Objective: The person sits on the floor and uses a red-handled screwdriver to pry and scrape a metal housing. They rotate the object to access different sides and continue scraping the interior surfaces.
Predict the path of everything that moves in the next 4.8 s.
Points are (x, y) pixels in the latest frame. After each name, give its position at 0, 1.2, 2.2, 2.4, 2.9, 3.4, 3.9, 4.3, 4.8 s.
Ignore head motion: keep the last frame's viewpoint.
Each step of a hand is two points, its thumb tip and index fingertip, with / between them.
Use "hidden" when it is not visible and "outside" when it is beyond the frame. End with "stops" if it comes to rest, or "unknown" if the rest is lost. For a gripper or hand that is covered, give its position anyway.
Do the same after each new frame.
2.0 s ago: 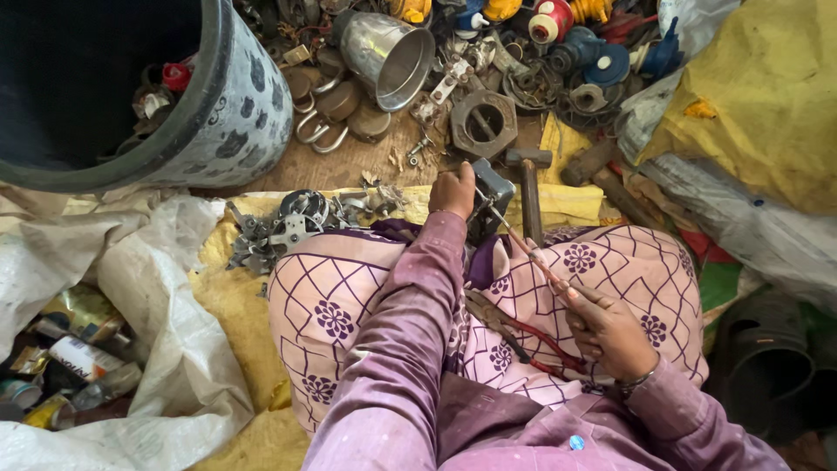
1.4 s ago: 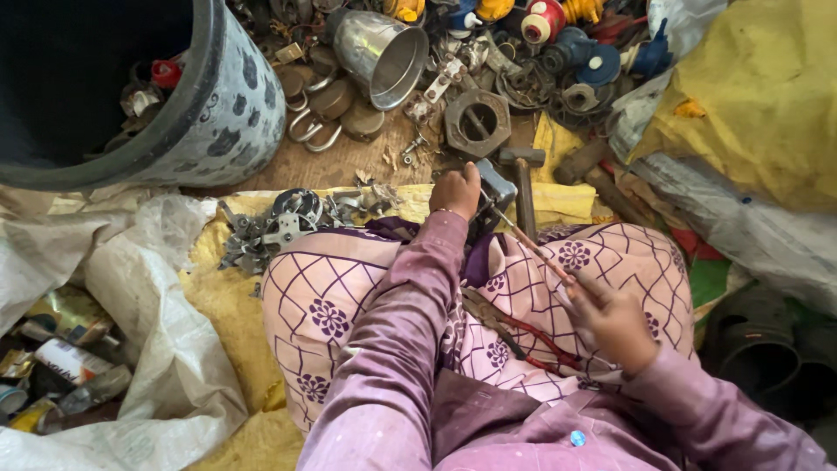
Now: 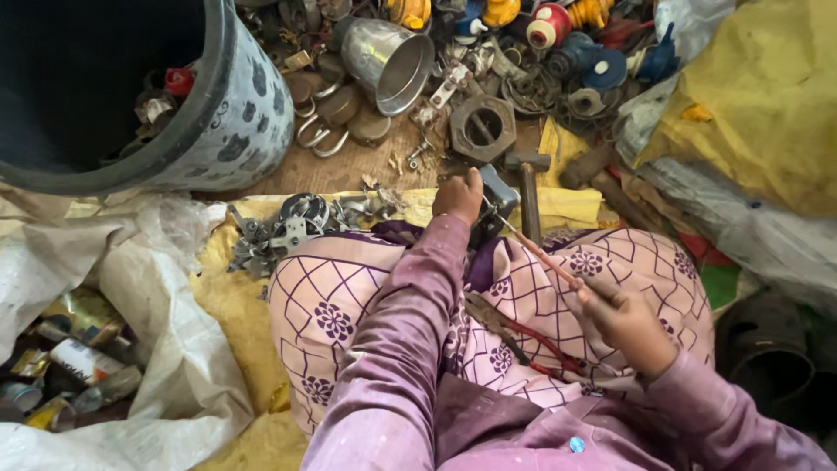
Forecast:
red-handled screwdriver: (549, 262) (571, 260) (546, 265) stops
left hand: (475, 166)/(469, 189) (461, 156)/(456, 172) (471, 162)/(467, 183) (471, 162)/(468, 183) (473, 163)/(467, 184) stops
right hand: (585, 298)/(573, 285) (597, 300)/(583, 283) (591, 294)/(566, 298) (592, 294)/(567, 296) (588, 294)/(565, 299) (592, 292)/(588, 283) (584, 295)/(568, 290) (580, 294)/(584, 270) (571, 301)/(569, 270)

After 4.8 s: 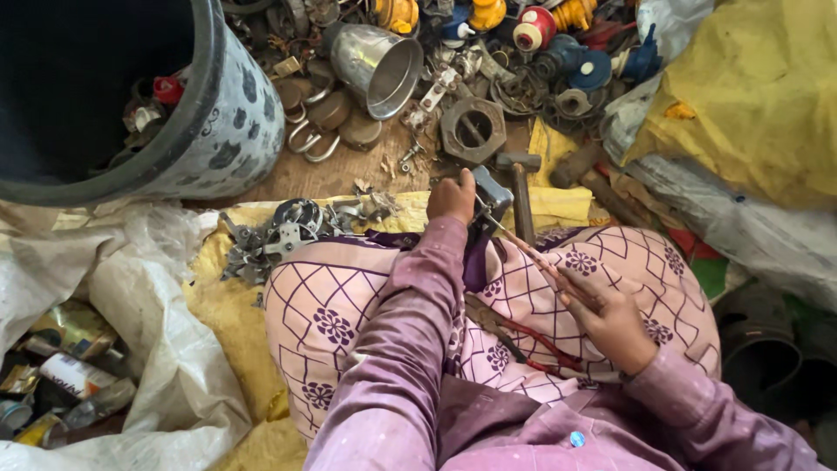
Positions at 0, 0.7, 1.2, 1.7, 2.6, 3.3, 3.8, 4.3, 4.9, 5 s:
blue-grey metal housing: (488, 201) (486, 200) (488, 200) (487, 200) (488, 200) (489, 200) (506, 219) (472, 199) stops
left hand: (470, 167)/(462, 190) (466, 165)/(460, 187) (467, 166)/(462, 187) (467, 167)/(462, 188) (469, 167)/(464, 188) (468, 166)/(464, 188) (502, 185)/(489, 207) (448, 162)/(447, 175) stops
right hand: (565, 299)/(563, 268) (577, 299)/(558, 286) (581, 299)/(565, 297) (583, 299)/(572, 302) (588, 297)/(579, 303) (588, 294)/(576, 300) (551, 292)/(543, 267) (579, 295)/(567, 276) (564, 295)/(566, 271) (567, 294)/(569, 269)

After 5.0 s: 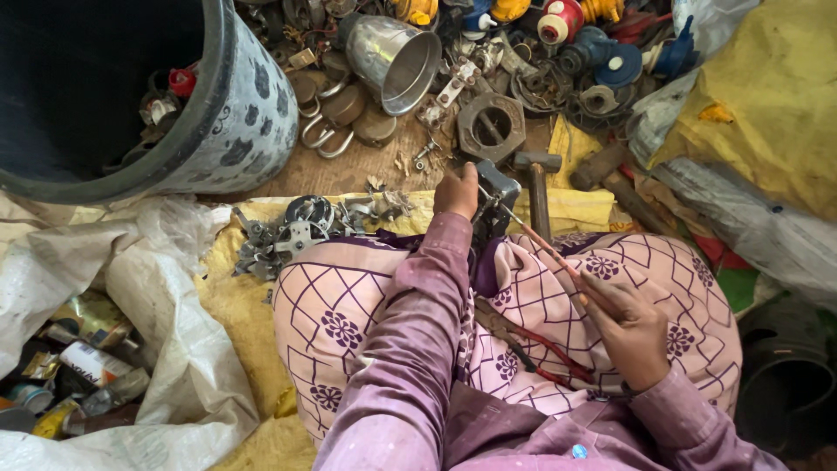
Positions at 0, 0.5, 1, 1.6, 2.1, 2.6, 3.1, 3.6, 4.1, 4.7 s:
right hand: (583, 299)/(587, 274) (584, 299)/(586, 274) (587, 297)/(570, 311) (593, 284)/(596, 263) (578, 297)/(581, 277) (594, 296)/(575, 291) (618, 288)/(608, 274) (595, 291)/(600, 269) (599, 289)/(585, 280) (609, 282)/(589, 287)

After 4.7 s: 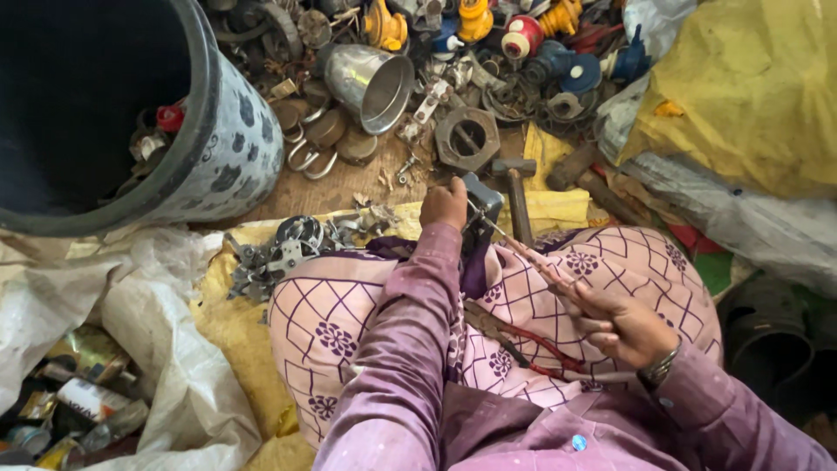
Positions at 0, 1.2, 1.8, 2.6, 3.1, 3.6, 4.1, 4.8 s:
red-handled screwdriver: (540, 266) (553, 269) (578, 241) (575, 353) (575, 353) (575, 353) (573, 275) (542, 265)
left hand: (458, 175)/(455, 196) (465, 179)/(458, 200) (442, 171)/(440, 195) (457, 170)/(451, 197) stops
right hand: (595, 278)/(577, 285) (597, 291)/(586, 276) (598, 282)/(609, 257) (480, 188)/(478, 204) (480, 199)/(487, 203) (571, 305)/(584, 303) (598, 312)/(596, 287) (578, 305)/(569, 288)

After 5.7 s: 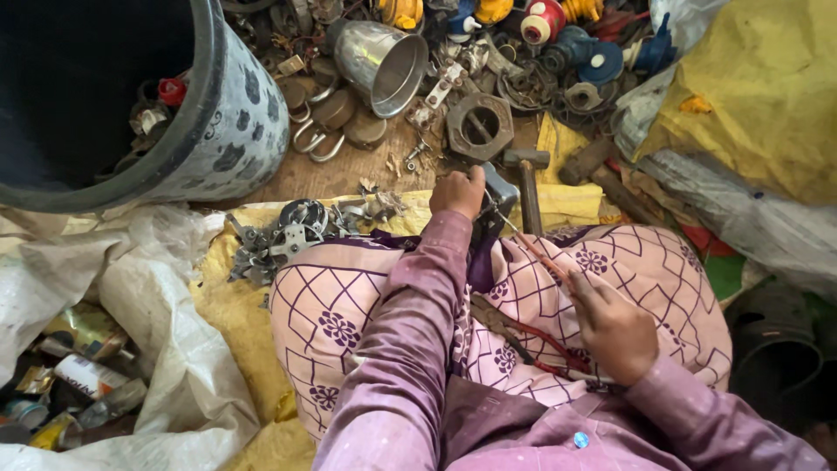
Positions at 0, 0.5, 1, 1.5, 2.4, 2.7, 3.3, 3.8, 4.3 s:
red-handled screwdriver: (545, 260) (547, 266) (563, 260) (555, 263) stops
right hand: (576, 295)/(576, 269) (582, 288)/(563, 288) (598, 284)/(583, 271) (586, 303)/(584, 272) (602, 298)/(578, 287) (607, 297)/(590, 302) (611, 296)/(596, 305) (611, 299)/(586, 287) (598, 281)/(577, 279)

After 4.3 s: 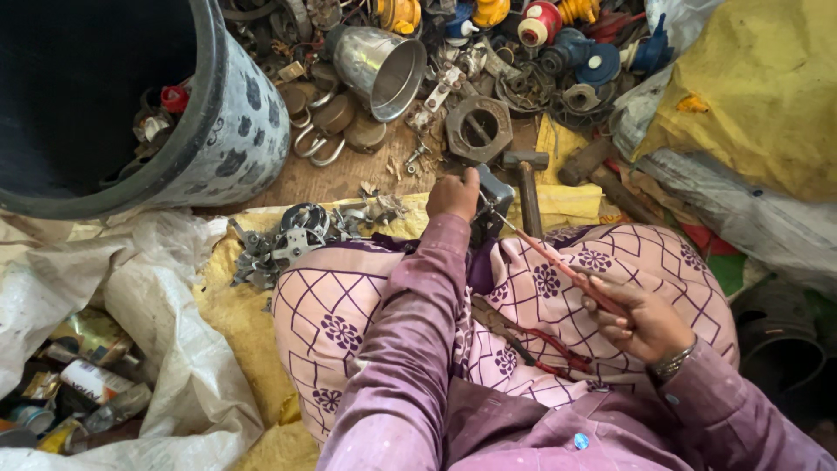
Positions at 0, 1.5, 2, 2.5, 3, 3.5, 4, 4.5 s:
right hand: (600, 281)/(578, 279) (591, 287)/(581, 272) (608, 289)/(582, 284) (637, 278)/(600, 280) (611, 291)/(605, 266) (581, 306)/(582, 277) (586, 301)/(588, 272) (594, 297)/(578, 284)

